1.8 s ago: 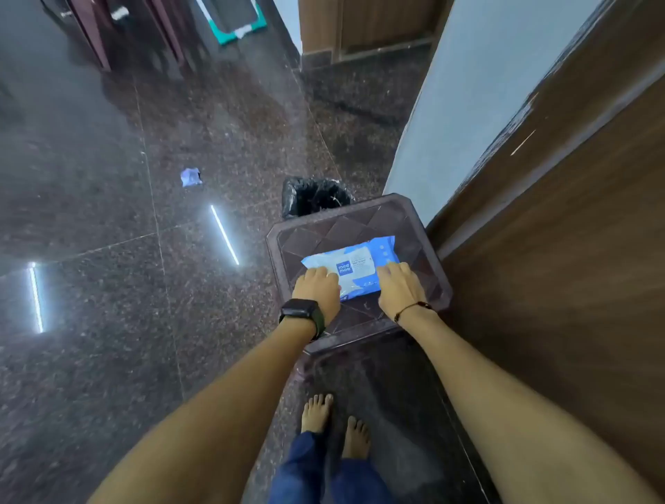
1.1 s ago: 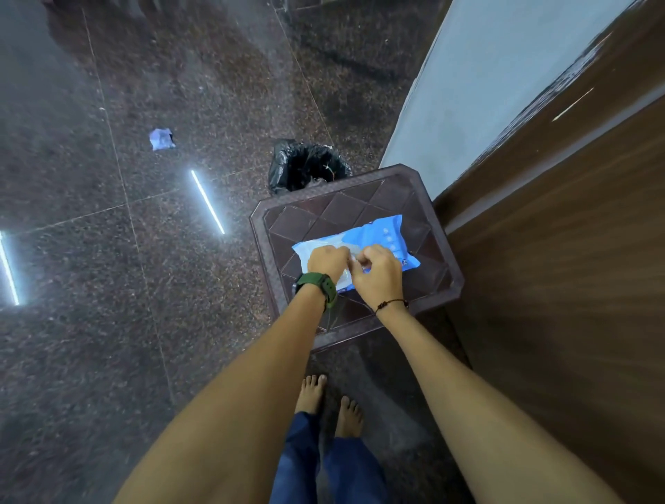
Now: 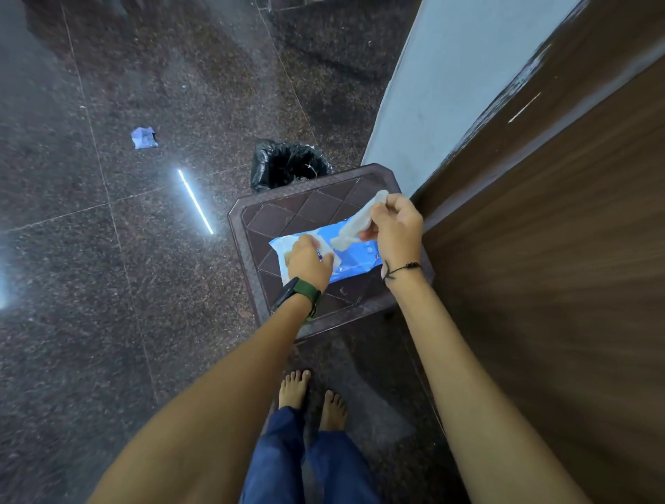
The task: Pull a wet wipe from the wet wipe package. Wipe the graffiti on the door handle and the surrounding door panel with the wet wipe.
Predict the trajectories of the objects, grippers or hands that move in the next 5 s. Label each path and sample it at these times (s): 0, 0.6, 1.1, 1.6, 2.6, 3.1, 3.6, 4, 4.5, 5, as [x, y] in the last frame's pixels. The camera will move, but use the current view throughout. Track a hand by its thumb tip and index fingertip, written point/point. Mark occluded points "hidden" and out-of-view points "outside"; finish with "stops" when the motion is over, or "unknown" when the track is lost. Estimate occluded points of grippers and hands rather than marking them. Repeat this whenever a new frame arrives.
white wet wipe: [359, 221] [543, 195] hidden hidden hidden hidden hidden hidden hidden hidden
left hand: [327, 253]/[317, 248] [498, 210]/[483, 211] unknown
right hand: [378, 199]/[373, 207] [580, 189]/[602, 183] unknown

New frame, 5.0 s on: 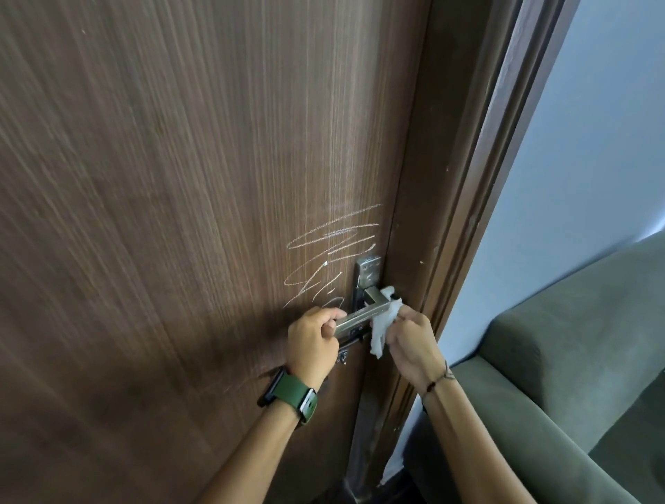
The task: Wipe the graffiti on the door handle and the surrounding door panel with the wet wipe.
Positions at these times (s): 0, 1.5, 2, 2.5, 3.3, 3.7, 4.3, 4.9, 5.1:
white wet wipe: [383, 322] [368, 333] [363, 329] [359, 325] [356, 316] [339, 313] [343, 313] [363, 331] [364, 329]
left hand: [322, 322]/[341, 312] [322, 323]/[341, 313] [325, 321]/[341, 311] [325, 321]/[342, 310] [328, 323]/[343, 316] [314, 327]/[327, 321] [320, 332]/[331, 326] stops
right hand: [384, 330]/[370, 317] [373, 317]/[354, 300] unknown

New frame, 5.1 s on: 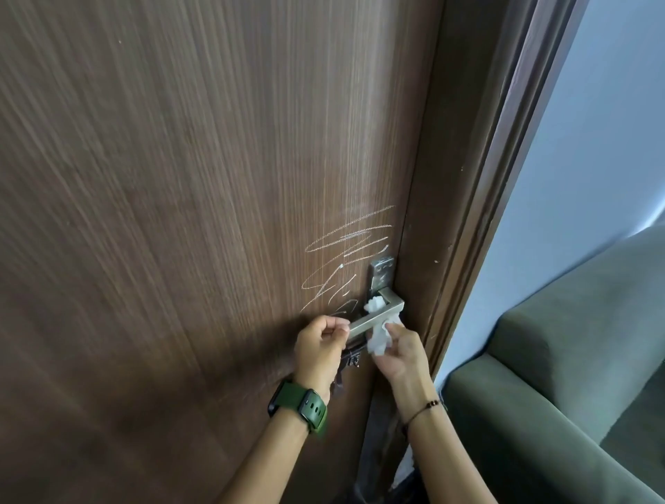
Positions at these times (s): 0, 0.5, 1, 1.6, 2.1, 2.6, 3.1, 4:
white wet wipe: [379, 330] [348, 342] [342, 359] [382, 333] [384, 326] [392, 315] [359, 321] [381, 284]
left hand: [344, 328]/[353, 325] [320, 342]/[339, 325] [337, 335]/[338, 336] [348, 336]/[347, 330] [340, 334]/[350, 331] [340, 331]/[350, 330] [339, 335]/[349, 334] [352, 328]/[354, 330]
right hand: [376, 329]/[375, 315] [345, 337]/[342, 320] [332, 352]/[322, 345] [398, 323]/[399, 316] [383, 327]/[381, 327] [398, 312]/[391, 319] [368, 322]/[356, 323] [389, 286]/[382, 286]

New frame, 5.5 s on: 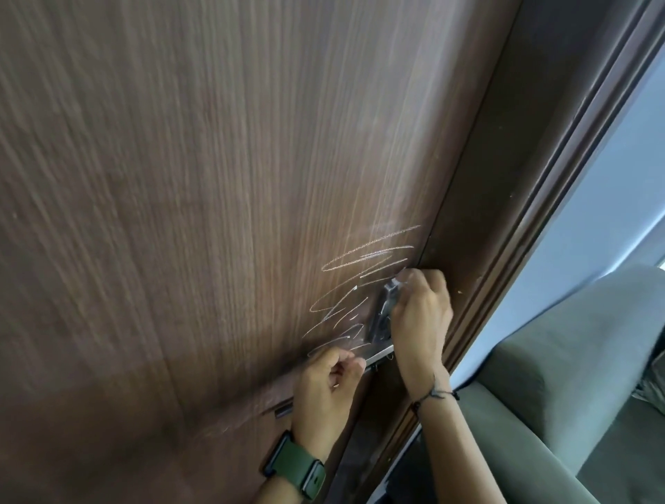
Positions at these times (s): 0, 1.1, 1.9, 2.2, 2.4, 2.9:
white wet wipe: [398, 281] [410, 293] [392, 306] [391, 301] [385, 314] [397, 285]
right hand: [408, 294]/[399, 279] [415, 292]/[414, 283] [386, 304]/[389, 297] [383, 298]/[392, 303] [379, 309]/[386, 319] [394, 283]/[396, 301]

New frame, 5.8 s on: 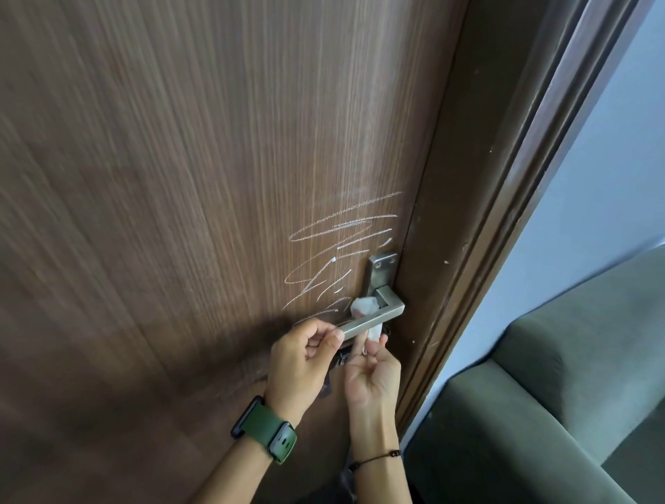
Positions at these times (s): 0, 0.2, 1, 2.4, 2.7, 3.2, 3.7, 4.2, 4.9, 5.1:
white wet wipe: hidden hidden [380, 322] [379, 316] [398, 301] [395, 279] [396, 288] [404, 250] [371, 272] [383, 261]

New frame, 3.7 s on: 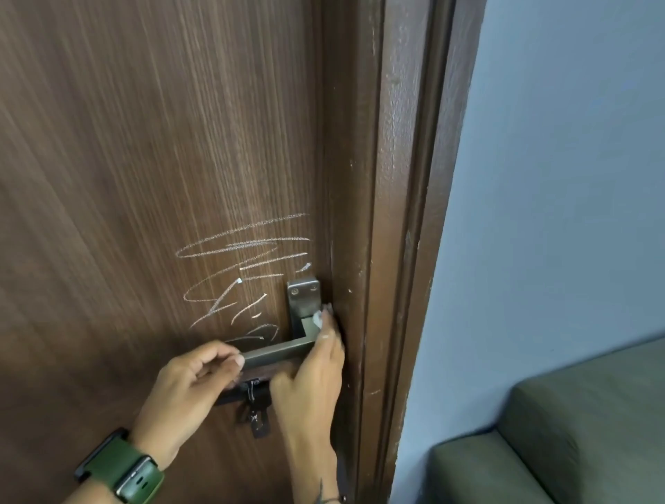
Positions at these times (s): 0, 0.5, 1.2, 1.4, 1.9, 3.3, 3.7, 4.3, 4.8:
white wet wipe: [320, 318] [309, 274] [282, 297] [298, 287] [300, 290] [294, 273] [315, 262] [316, 240] [316, 239]
brown wooden door with metal handle: [161, 249] [161, 249] [161, 249] [161, 249] [161, 249] [137, 243] [172, 189] [195, 178] [177, 180]
left hand: [242, 360]/[247, 363] [243, 358]/[244, 363] [241, 358]/[243, 367] [242, 359]/[244, 367] [240, 363]/[243, 370] [264, 338]/[263, 337] [258, 284]/[250, 291] [258, 285]/[254, 287] [258, 286]/[255, 287]
right hand: [281, 367]/[323, 305] [286, 308]/[312, 260] [299, 292]/[287, 283] [308, 296]/[295, 286] [306, 309]/[298, 297] [301, 282]/[293, 271] [312, 260]/[316, 249] [309, 237]/[303, 233] [312, 237]/[302, 238]

